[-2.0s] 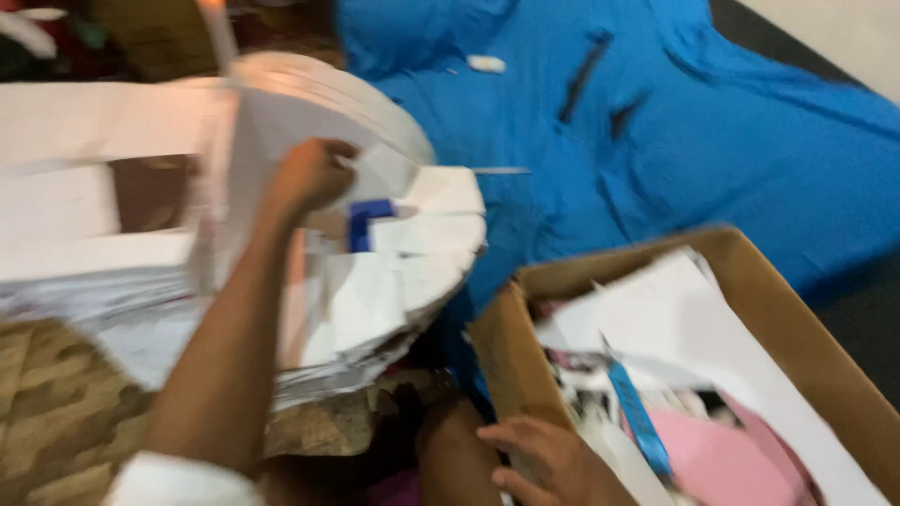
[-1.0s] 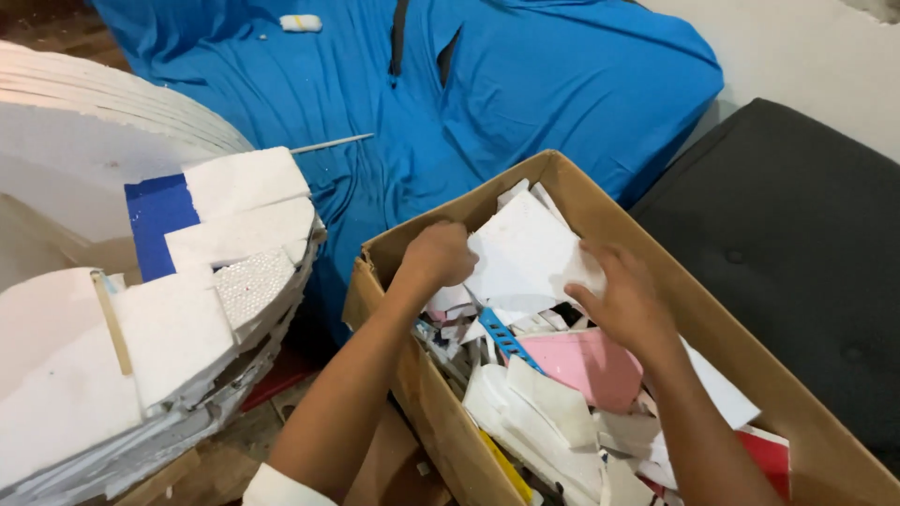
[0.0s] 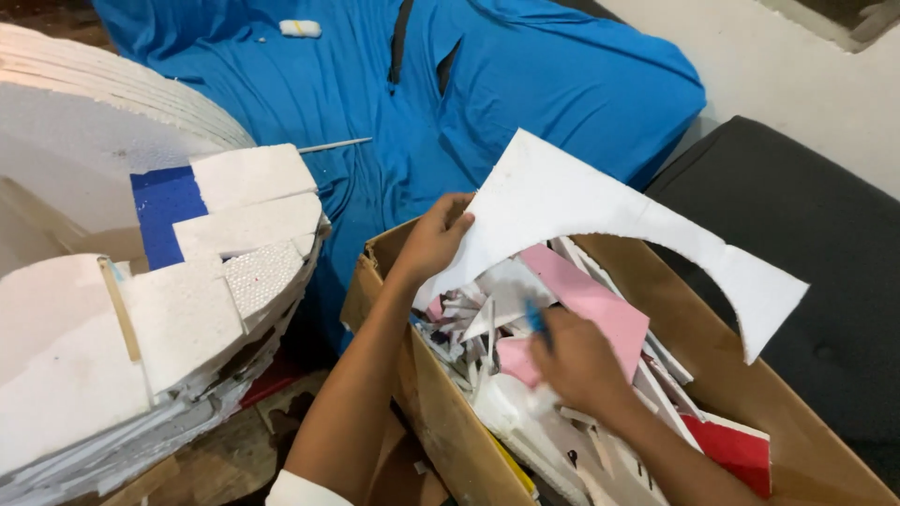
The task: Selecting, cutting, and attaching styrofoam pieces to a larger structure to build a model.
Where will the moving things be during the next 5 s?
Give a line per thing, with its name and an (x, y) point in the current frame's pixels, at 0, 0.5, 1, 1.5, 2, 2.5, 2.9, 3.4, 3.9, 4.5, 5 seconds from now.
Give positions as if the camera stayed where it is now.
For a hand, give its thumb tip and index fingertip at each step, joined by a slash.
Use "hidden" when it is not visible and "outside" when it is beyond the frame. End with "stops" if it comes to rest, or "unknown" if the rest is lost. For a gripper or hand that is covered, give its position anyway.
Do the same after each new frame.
blue utility knife: (537, 320) (513, 229) (521, 242) (591, 341) (625, 284) (607, 265) (614, 277) (669, 323) (660, 391) (518, 234) (497, 225)
large white foam sheet with arched cutout: (619, 211) (636, 244) (639, 250) (649, 197) (656, 242) (642, 230) (675, 243) (732, 292) (695, 364) (709, 367) (709, 367)
small white foam piece: hidden hidden hidden hidden hidden hidden hidden (479, 247) (477, 209) (465, 197) (466, 196)
left hand: (475, 214)/(476, 198) (486, 235)/(484, 221) (482, 224)/(479, 226) (457, 207)/(458, 213) (484, 231)/(484, 229) (486, 255)/(484, 247) (490, 257)/(488, 251) (483, 239)/(481, 229) (462, 209)/(465, 204) (464, 208)/(457, 206) (468, 203)/(461, 206)
right hand: (532, 348)/(540, 335) (532, 241)/(534, 230) (551, 253)/(558, 262) (612, 362)/(625, 361) (582, 266)/(585, 286) (571, 234)/(574, 261) (576, 249)/(573, 267) (633, 290)/(613, 318) (611, 376)/(607, 392) (517, 254)/(527, 207) (505, 258)/(506, 207)

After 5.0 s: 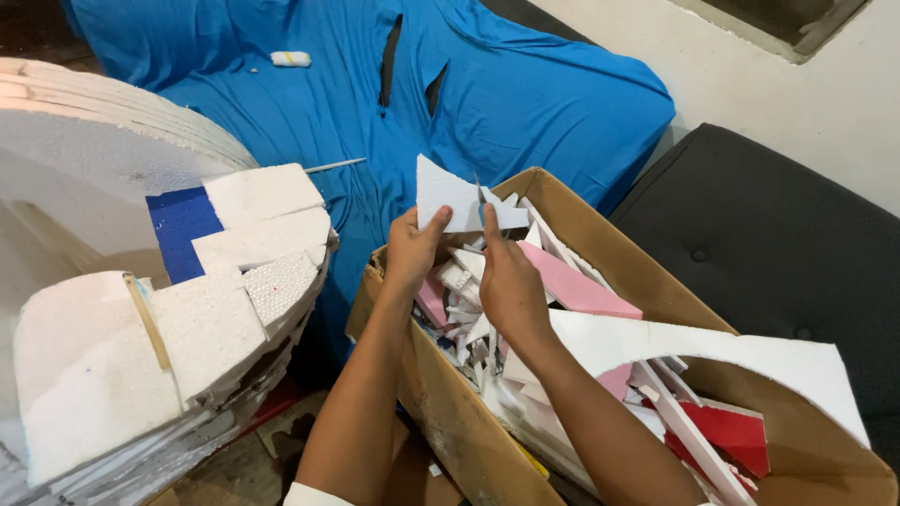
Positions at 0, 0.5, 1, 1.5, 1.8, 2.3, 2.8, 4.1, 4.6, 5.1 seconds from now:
blue utility knife: (484, 212) (474, 245) (519, 270) (558, 227) (564, 247) (566, 253) (596, 268) (496, 283) (538, 274) (543, 234)
small white foam piece: (453, 201) (442, 199) (467, 209) (476, 222) (480, 234) (473, 228) (466, 231) (470, 234) (489, 259) (484, 263)
narrow white foam offcut: hidden hidden hidden hidden hidden (528, 271) (501, 350) stops
left hand: (455, 206)/(448, 210) (436, 199)/(432, 210) (453, 209)/(453, 212) (468, 222)/(460, 224) (474, 231)/(465, 234) (473, 246)/(462, 241) (465, 229)/(454, 228) (459, 232)/(456, 228) (475, 253)/(469, 249) (482, 257)/(472, 255)
right hand: (492, 254)/(490, 207) (494, 303)/(481, 250) (524, 227)/(522, 246) (518, 241)/(524, 269) (514, 260)/(525, 267) (511, 266)/(526, 274) (573, 313)/(573, 258) (513, 328)/(507, 277) (524, 265)/(518, 261) (496, 259)/(513, 274)

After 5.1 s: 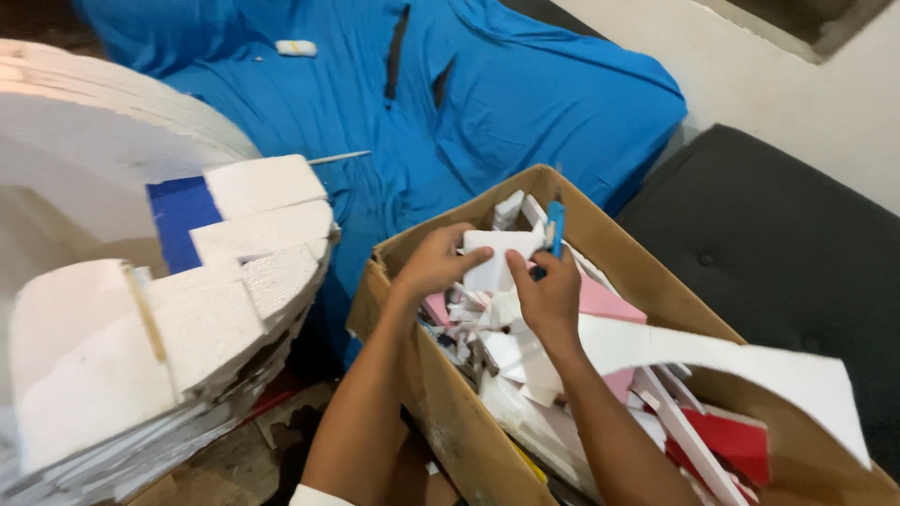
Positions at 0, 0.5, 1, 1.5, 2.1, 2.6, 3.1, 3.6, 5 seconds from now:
blue utility knife: (554, 232) (558, 232) (558, 260) (556, 260) (555, 266) (558, 271) (556, 274) (554, 277) (554, 289)
small white foam piece: (494, 260) (401, 185) (174, 203) (179, 212) (180, 212) (183, 211) (182, 209) (179, 203) (179, 199)
left hand: (492, 254)/(481, 251) (405, 182)/(376, 160) (153, 196)/(139, 192) (157, 206)/(147, 203) (159, 207)/(144, 195) (150, 193)/(129, 179) (183, 231)/(143, 190) (179, 220)/(147, 187) (156, 210)/(142, 190)
right hand: (506, 256)/(522, 271) (507, 267)/(530, 246) (522, 288)/(522, 268) (522, 285)/(520, 273) (523, 292)/(519, 282) (528, 292)/(522, 283) (527, 298)/(520, 290) (524, 302)/(517, 293) (530, 316)/(528, 300)

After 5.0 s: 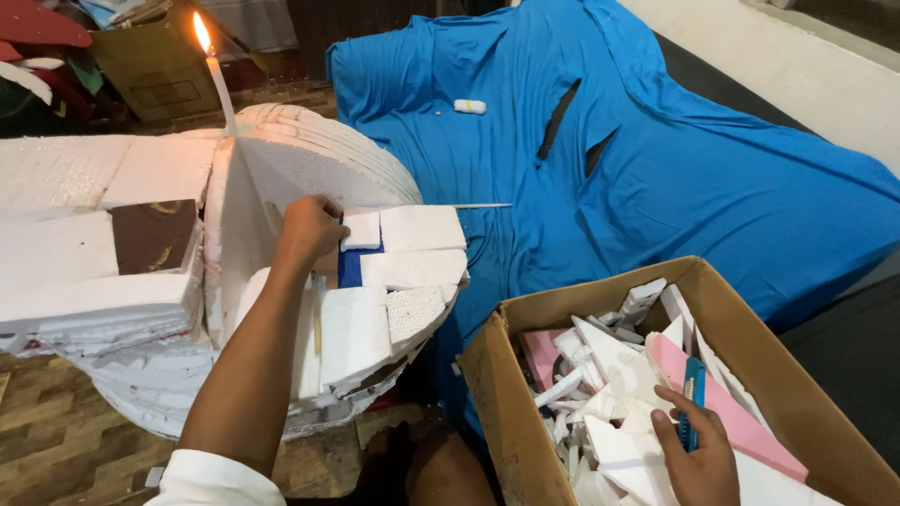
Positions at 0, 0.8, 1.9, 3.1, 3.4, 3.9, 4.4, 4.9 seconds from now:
blue utility knife: (692, 396) (693, 397) (689, 399) (605, 481) (605, 481) (605, 481) (619, 448) (649, 495)
small white foam piece: (360, 229) (362, 228) (389, 272) (441, 393) outside (466, 429) (545, 358) (551, 350)
left hand: (343, 236)/(338, 219) (344, 233)/(345, 223) (318, 147)/(340, 139) unknown
right hand: (656, 419)/(656, 399) (658, 417)/(659, 399) (680, 400)/(709, 371) (496, 419)/(467, 341) outside/(437, 449) (611, 382)/(644, 387) (607, 398)/(631, 417) (607, 416)/(637, 380)

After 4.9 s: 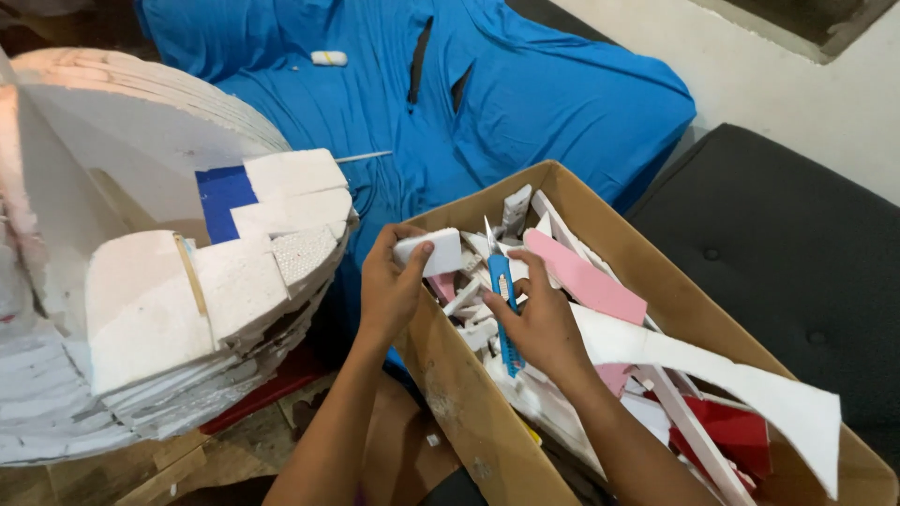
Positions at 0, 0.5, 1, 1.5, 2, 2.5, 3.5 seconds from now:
blue utility knife: (502, 298) (491, 291) (487, 284) (488, 286) (487, 300) (578, 295) (502, 319)
small white foam piece: (432, 252) (439, 256) (445, 262) (451, 261) (476, 258) (469, 269) (236, 473)
left hand: (430, 246)/(423, 239) (433, 248)/(427, 240) (440, 255)/(434, 248) (443, 252)/(440, 244) (472, 249)/(467, 240) (455, 254)/(456, 251) (228, 493)/(212, 482)
right hand: (491, 301)/(510, 267) (483, 310)/(490, 279) (479, 304)/(487, 272) (484, 309)/(491, 280) (481, 327)/(490, 300) (578, 316)/(587, 291) (197, 283)/(224, 264)

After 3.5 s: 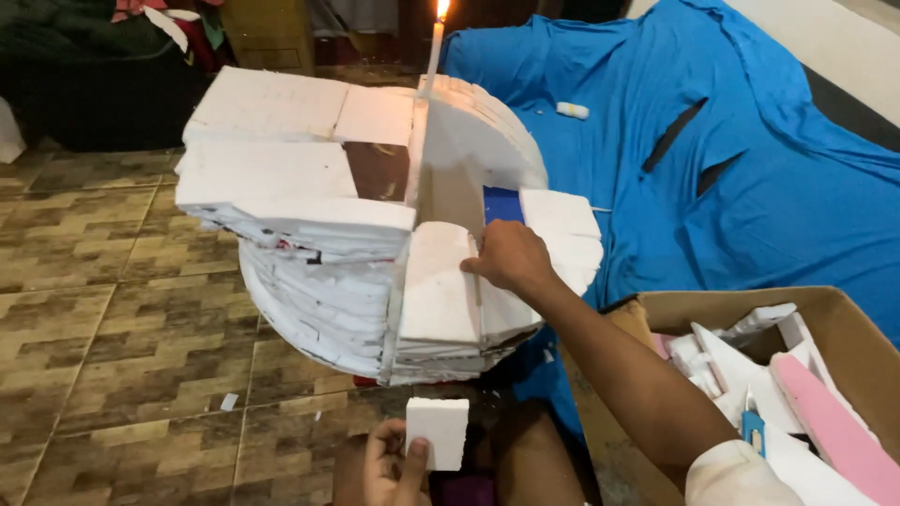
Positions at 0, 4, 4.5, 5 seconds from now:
thin glue stick: (477, 274) (471, 18) (475, 24) (547, 66)
right hand: (470, 270)/(490, 263) (480, 29)/(485, 18) (485, 26)/(490, 23) (567, 90)/(573, 76)

